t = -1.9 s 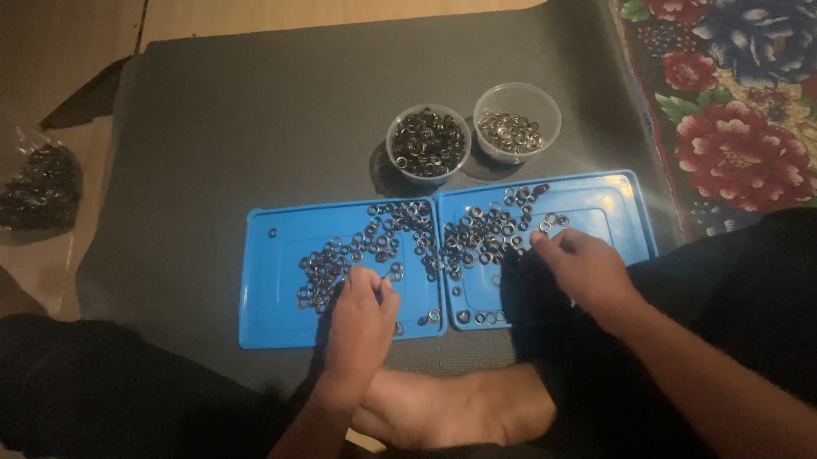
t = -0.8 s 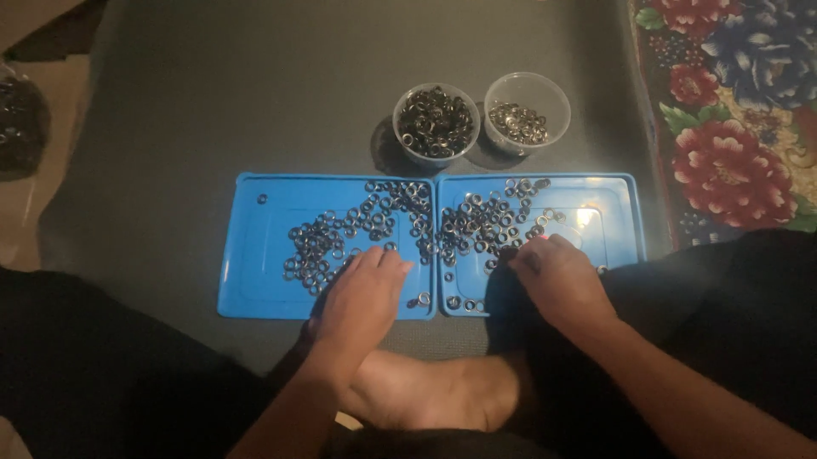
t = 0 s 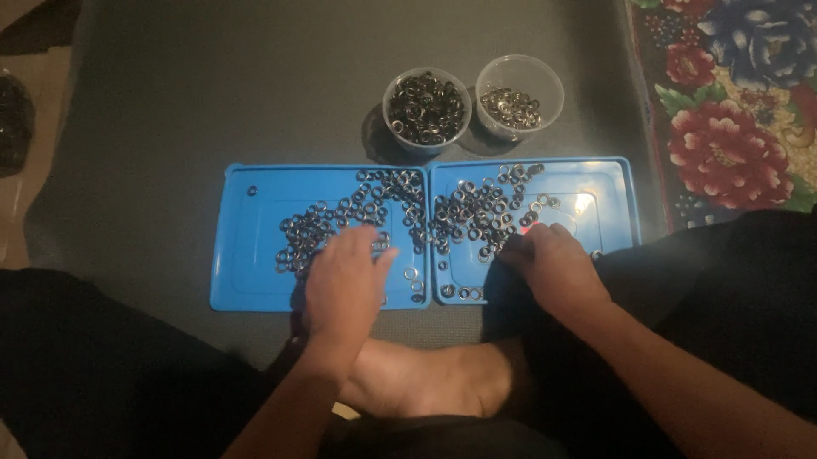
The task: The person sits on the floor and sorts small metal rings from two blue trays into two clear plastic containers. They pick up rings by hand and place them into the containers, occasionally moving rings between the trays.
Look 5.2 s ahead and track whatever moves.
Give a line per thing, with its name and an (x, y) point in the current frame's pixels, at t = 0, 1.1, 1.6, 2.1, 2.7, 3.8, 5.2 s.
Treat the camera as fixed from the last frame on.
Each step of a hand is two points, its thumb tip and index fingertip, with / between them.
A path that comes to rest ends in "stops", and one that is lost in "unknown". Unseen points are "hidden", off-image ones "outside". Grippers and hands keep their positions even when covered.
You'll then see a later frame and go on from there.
left hand: (394, 252)/(373, 241) (393, 227)/(377, 258) (378, 221)/(372, 263) (400, 199)/(387, 222) (384, 209)/(373, 223) (431, 250)/(415, 237) (400, 213)/(414, 210)
right hand: (515, 256)/(519, 249) (513, 242)/(518, 226) (508, 241)/(521, 231) (526, 231)/(526, 225) (537, 214)/(537, 213) (495, 227)/(498, 227) (478, 195)/(476, 178)

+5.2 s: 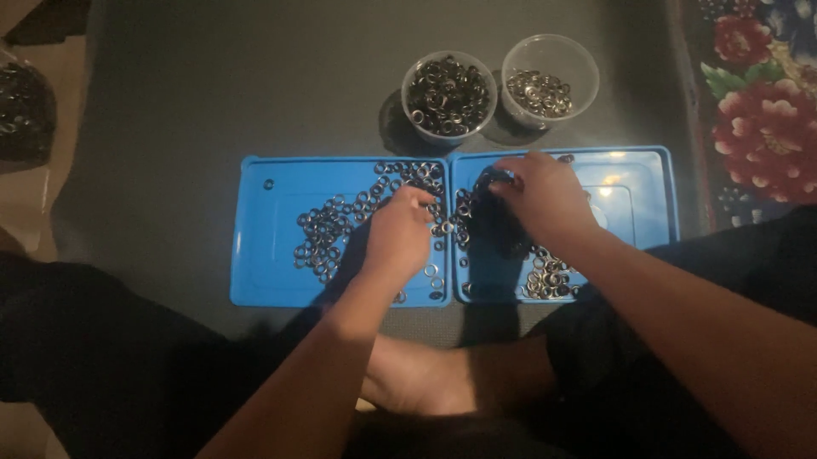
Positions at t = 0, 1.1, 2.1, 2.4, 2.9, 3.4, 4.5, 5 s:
left hand: (417, 209)/(432, 205) (421, 215)/(417, 220) (466, 230)/(447, 226) (432, 218)/(420, 227) (437, 236)/(424, 235) (446, 238)/(418, 233) (403, 208)/(396, 225) (426, 251)/(407, 240)
right hand: (500, 189)/(498, 170) (518, 213)/(523, 219) (513, 221)/(512, 231) (481, 208)/(494, 223) (487, 240)/(481, 236) (530, 242)/(520, 231) (543, 230)/(542, 233) (567, 213)/(571, 240)

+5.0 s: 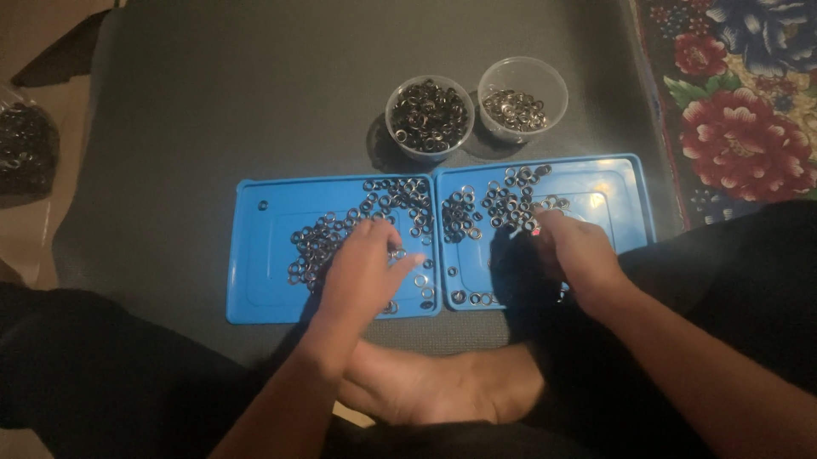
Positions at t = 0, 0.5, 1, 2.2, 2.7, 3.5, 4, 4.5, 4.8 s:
left hand: (414, 258)/(396, 249) (401, 245)/(383, 257) (385, 236)/(382, 258) (378, 234)/(374, 245) (379, 225)/(395, 239) (394, 243)/(381, 242) (390, 230)/(385, 236) (380, 228)/(382, 232) (398, 231)/(397, 233)
right hand: (546, 216)/(552, 242) (508, 248)/(518, 255) (510, 257)/(512, 254) (519, 235)/(535, 233) (568, 206)/(575, 220) (538, 207)/(540, 195) (531, 216)/(526, 205) (528, 211)/(538, 211) (522, 228)/(520, 222)

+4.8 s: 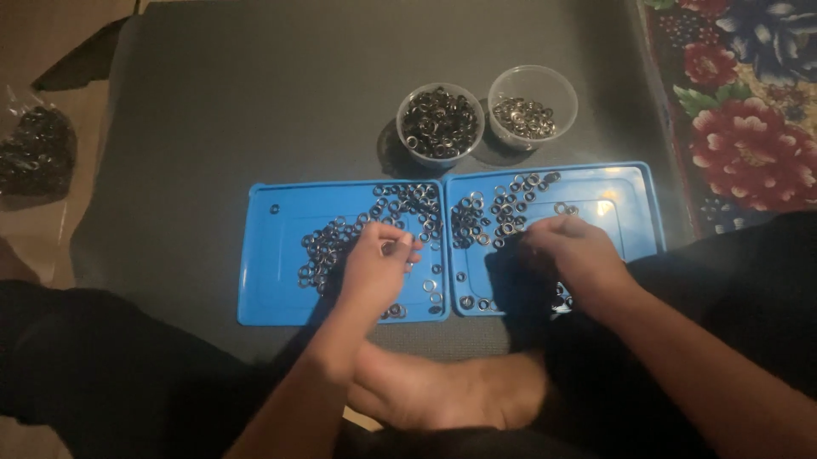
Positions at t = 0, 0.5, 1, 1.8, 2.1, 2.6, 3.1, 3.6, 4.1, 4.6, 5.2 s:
handful of dark metal rings: (388, 247) (404, 243) (408, 166) hidden hidden hidden hidden hidden hidden hidden hidden
left hand: (407, 239)/(405, 241) (404, 244)/(413, 245) (421, 174)/(422, 169) (444, 125)/(444, 99) (403, 222)/(392, 201) (387, 257)/(390, 244) (380, 264)/(390, 242) (390, 251)/(388, 237) (399, 258)/(392, 245) (397, 255)/(393, 243) (406, 255)/(400, 242)
right hand: (530, 238)/(528, 232) (537, 273)/(519, 266) (526, 270)/(518, 260) (517, 267)/(507, 257) (495, 224)/(487, 219) (436, 144)/(437, 135) (449, 119)/(431, 110) (492, 166)/(487, 153) (460, 147)/(455, 149) (448, 168)/(454, 184) (515, 209)/(521, 200)

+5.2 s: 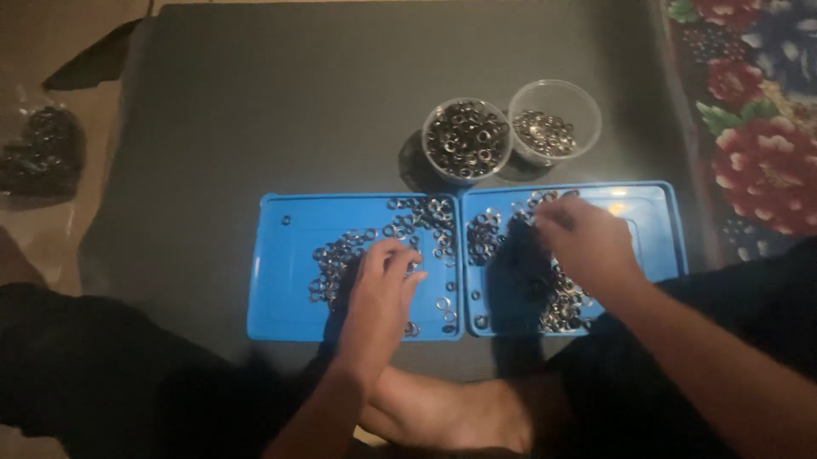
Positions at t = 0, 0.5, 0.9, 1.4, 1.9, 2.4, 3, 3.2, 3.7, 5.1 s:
left hand: (425, 274)/(419, 260) (450, 300)/(433, 276) (406, 274)/(409, 257) (424, 291)/(409, 282) (428, 295)/(410, 288) (409, 278)/(395, 273) (410, 269)/(403, 266) (414, 271)/(406, 265) (418, 286)/(407, 282) (413, 290)/(411, 268)
right hand: (537, 226)/(542, 216) (546, 283)/(525, 274) (560, 275)/(546, 258) (566, 264)/(551, 248) (561, 263)/(550, 249) (563, 265)/(550, 249) (563, 268)/(550, 251) (565, 268)/(551, 250) (563, 267)/(550, 251) (579, 234)/(583, 221)

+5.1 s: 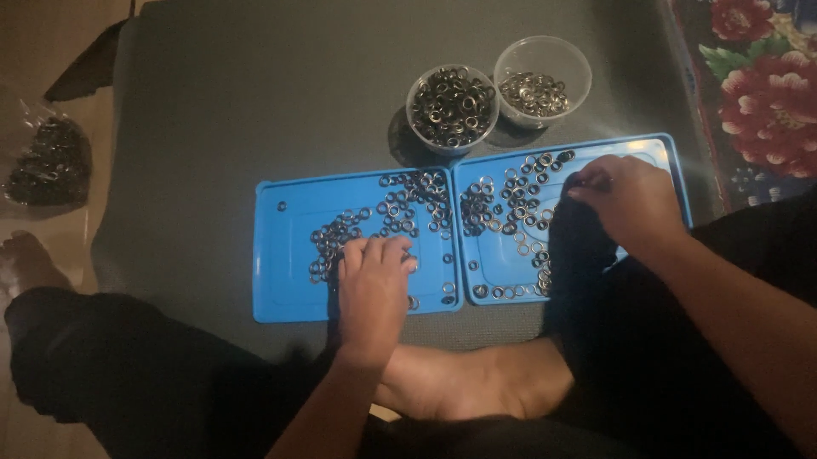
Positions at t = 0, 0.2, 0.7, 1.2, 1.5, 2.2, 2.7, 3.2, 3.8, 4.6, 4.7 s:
left hand: (411, 265)/(407, 243) (410, 263)/(409, 256) (409, 266)/(414, 255) (418, 258)/(416, 242) (411, 263)/(416, 251) (409, 253)/(413, 250) (450, 298)/(457, 293) (449, 296)/(455, 280) (446, 298)/(453, 281) (443, 294)/(448, 281) (434, 281)/(438, 276)
right hand: (580, 197)/(584, 184) (577, 198)/(585, 190) (572, 209)/(570, 199) (540, 254)/(527, 246) (542, 252)/(528, 244) (553, 258)/(544, 253) (547, 244)/(547, 238) (529, 243)/(532, 234) (529, 247)/(530, 233) (529, 238)/(533, 227) (516, 230)/(522, 219)

